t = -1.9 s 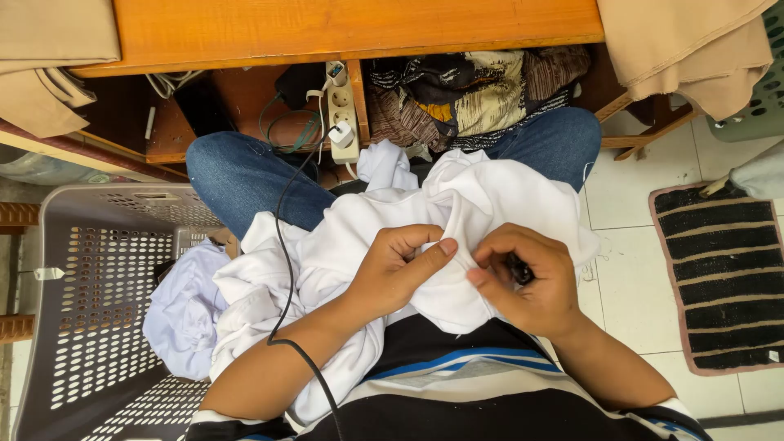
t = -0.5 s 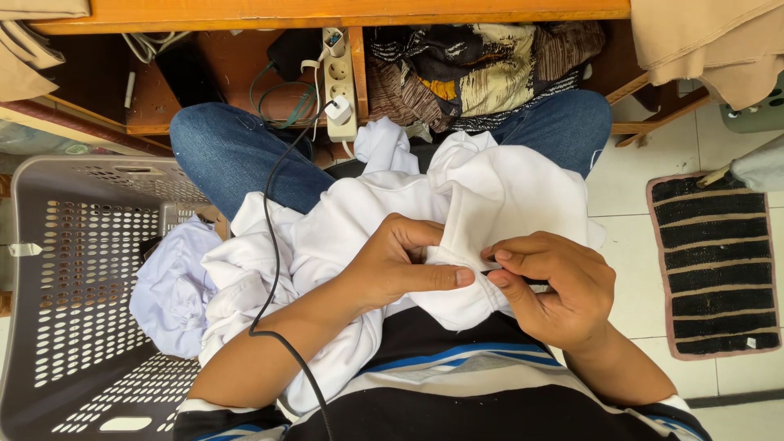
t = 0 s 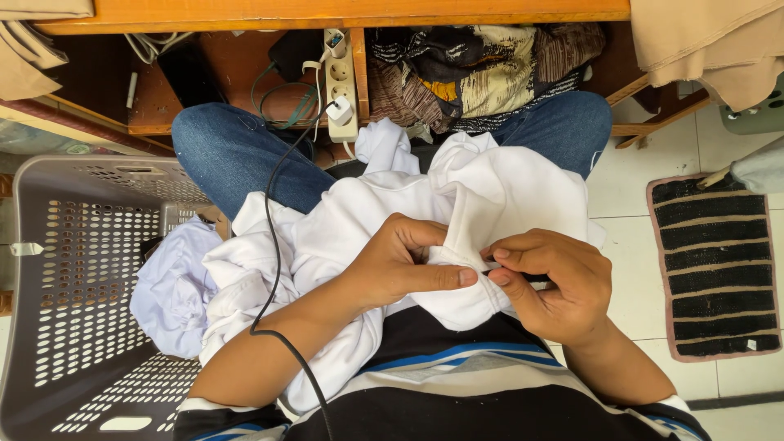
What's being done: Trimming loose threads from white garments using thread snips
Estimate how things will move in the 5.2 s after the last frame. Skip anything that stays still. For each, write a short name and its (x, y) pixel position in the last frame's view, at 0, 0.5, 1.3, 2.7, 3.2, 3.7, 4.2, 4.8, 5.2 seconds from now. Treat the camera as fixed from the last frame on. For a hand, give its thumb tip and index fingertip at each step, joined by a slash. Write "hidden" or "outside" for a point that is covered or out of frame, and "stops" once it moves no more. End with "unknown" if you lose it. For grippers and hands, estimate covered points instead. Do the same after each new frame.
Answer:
black thread snips: (527, 277) (543, 264) (551, 281) (510, 330) (498, 309) (499, 310) (498, 307) stops
left hand: (480, 284)/(487, 257) (481, 285)/(489, 261) (478, 281)/(486, 255) (477, 278)/(473, 267) (477, 276)/(473, 273) stops
right hand: (491, 264)/(497, 260) (539, 274)/(521, 245) (511, 267)/(515, 278) (505, 313)/(501, 302) (488, 283)/(496, 284) stops

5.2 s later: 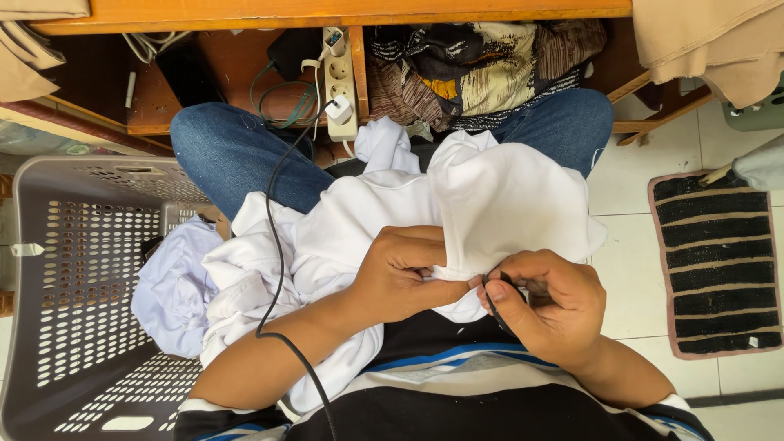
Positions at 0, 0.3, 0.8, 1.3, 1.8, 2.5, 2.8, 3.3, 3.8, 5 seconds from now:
black thread snips: (502, 304) (499, 302) (499, 301) (502, 302) (516, 296) (536, 284) (539, 282) (535, 284) (541, 282) (529, 285)
right hand: (492, 284)/(499, 280) (486, 282)/(494, 280) (488, 279)/(496, 280) (490, 278)/(498, 279) (491, 288)/(501, 280) (487, 281)/(495, 272) (491, 265)/(494, 260) (505, 261)/(499, 269) (515, 261)/(515, 268) (513, 255)/(499, 265)

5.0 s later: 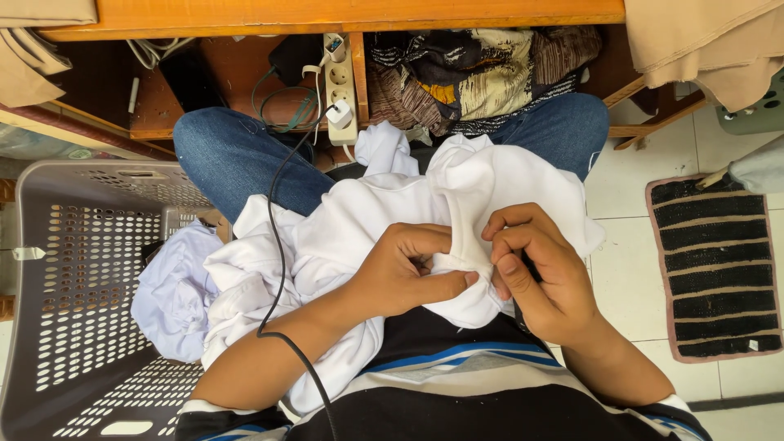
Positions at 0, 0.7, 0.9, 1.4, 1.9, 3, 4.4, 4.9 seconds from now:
black thread snips: (527, 282) (539, 276) (535, 277) (533, 288) (527, 287) (513, 280) (519, 278) (558, 283)
left hand: (478, 273)/(487, 265) (473, 273)/(485, 257) (477, 273)/(487, 256) (468, 268)/(479, 257) (471, 263)/(469, 272) (463, 264)/(449, 284) (469, 267)/(474, 280) (459, 253)/(452, 277)
right hand: (511, 252)/(498, 262) (520, 260)/(507, 271) (488, 268)/(495, 249) (493, 263)/(500, 260) (494, 253)/(493, 253) (495, 257)/(496, 269) (501, 278)/(505, 281) (538, 267)/(535, 274)

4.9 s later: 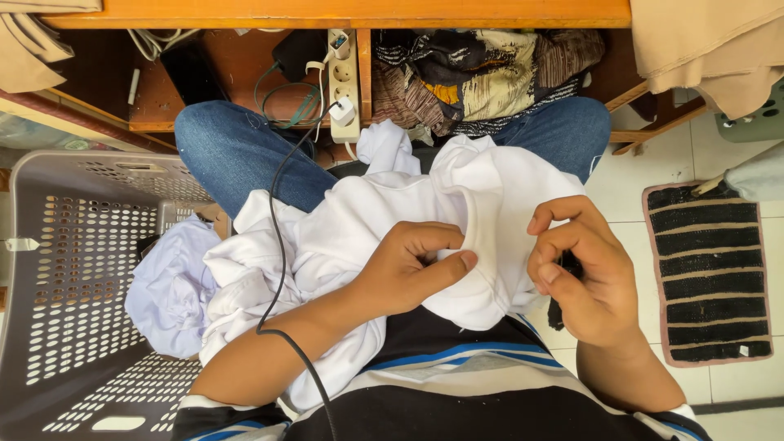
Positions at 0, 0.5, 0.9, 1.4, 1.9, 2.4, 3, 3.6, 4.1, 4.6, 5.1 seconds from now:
white garment: (414, 211) (417, 212) (420, 211) (418, 214) (418, 211) (434, 212) (426, 212) (421, 214) stops
black thread snips: (564, 284) (545, 282) (547, 316) (535, 301) (548, 302) (527, 342) (540, 282) (532, 292) (534, 290) (534, 283) (528, 283)
left hand: (465, 252)/(457, 276) (471, 253)/(476, 263) (486, 278)/(485, 275) (485, 282)/(498, 273) (471, 277)/(486, 263) (467, 243)/(417, 266) (467, 246)/(430, 284) (478, 256)/(431, 284) (478, 260)/(461, 289) (474, 268)/(488, 264) (482, 283)/(489, 268)
right hand: (544, 267)/(541, 275) (506, 262)/(504, 260) (511, 259)/(501, 274) (510, 264)/(501, 281) (540, 256)/(549, 198) (502, 350)/(498, 339) (521, 291)/(527, 239) (506, 287)/(511, 278) (503, 288)/(506, 277) (504, 281)/(509, 262) (501, 281)/(510, 267)

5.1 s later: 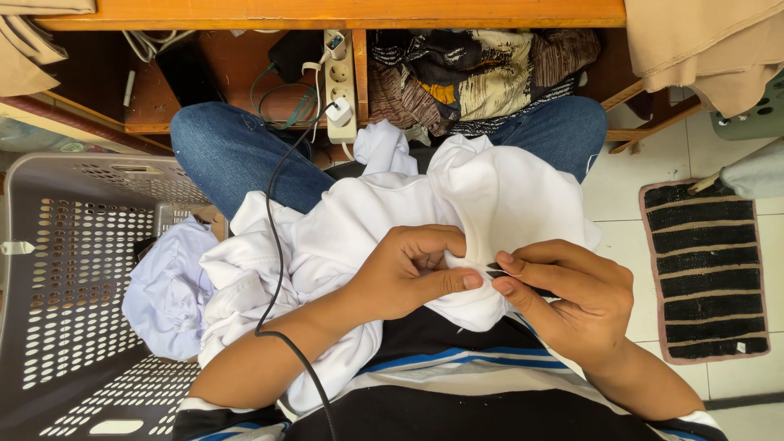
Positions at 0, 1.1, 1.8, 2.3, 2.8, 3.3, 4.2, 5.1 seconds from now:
black thread snips: (524, 282) (603, 246) (518, 285) (510, 278) (509, 278) (522, 231) (590, 204) (497, 270)
left hand: (478, 282)/(485, 267) (462, 258)/(469, 260) (473, 292)/(480, 256) (473, 290)/(480, 257) (473, 287)/(478, 255) (477, 287)/(485, 262) (388, 218)/(376, 241) (371, 261)/(401, 200)
right hand: (497, 280)/(507, 266) (618, 211)/(568, 245) (517, 285)/(503, 268) (507, 276)/(499, 262) (506, 275)/(500, 269) (498, 231)/(506, 233) (552, 176)/(582, 209) (424, 267)/(490, 284)

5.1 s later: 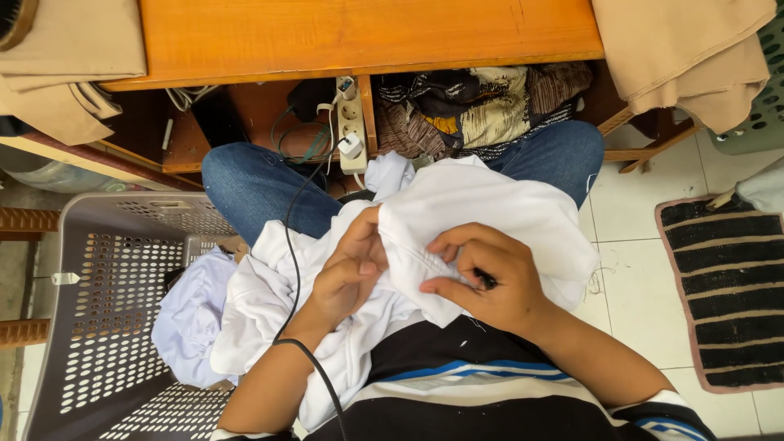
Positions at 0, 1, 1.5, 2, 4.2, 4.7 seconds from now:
white garment: (410, 245) (407, 255) (401, 256) (400, 255) (386, 254) (387, 255)
black thread snips: (485, 279) (495, 263) (536, 243) (527, 246) (539, 244) (536, 244)
left hand: (373, 275)/(399, 220) (372, 265)/(398, 238) (369, 261)/(382, 241) (368, 260)/(376, 240) unknown
right hand: (420, 278)/(479, 292) (422, 288)/(489, 274) (509, 206)/(543, 248) (485, 221)/(528, 259) (484, 237)/(533, 262) (483, 236)/(530, 260)

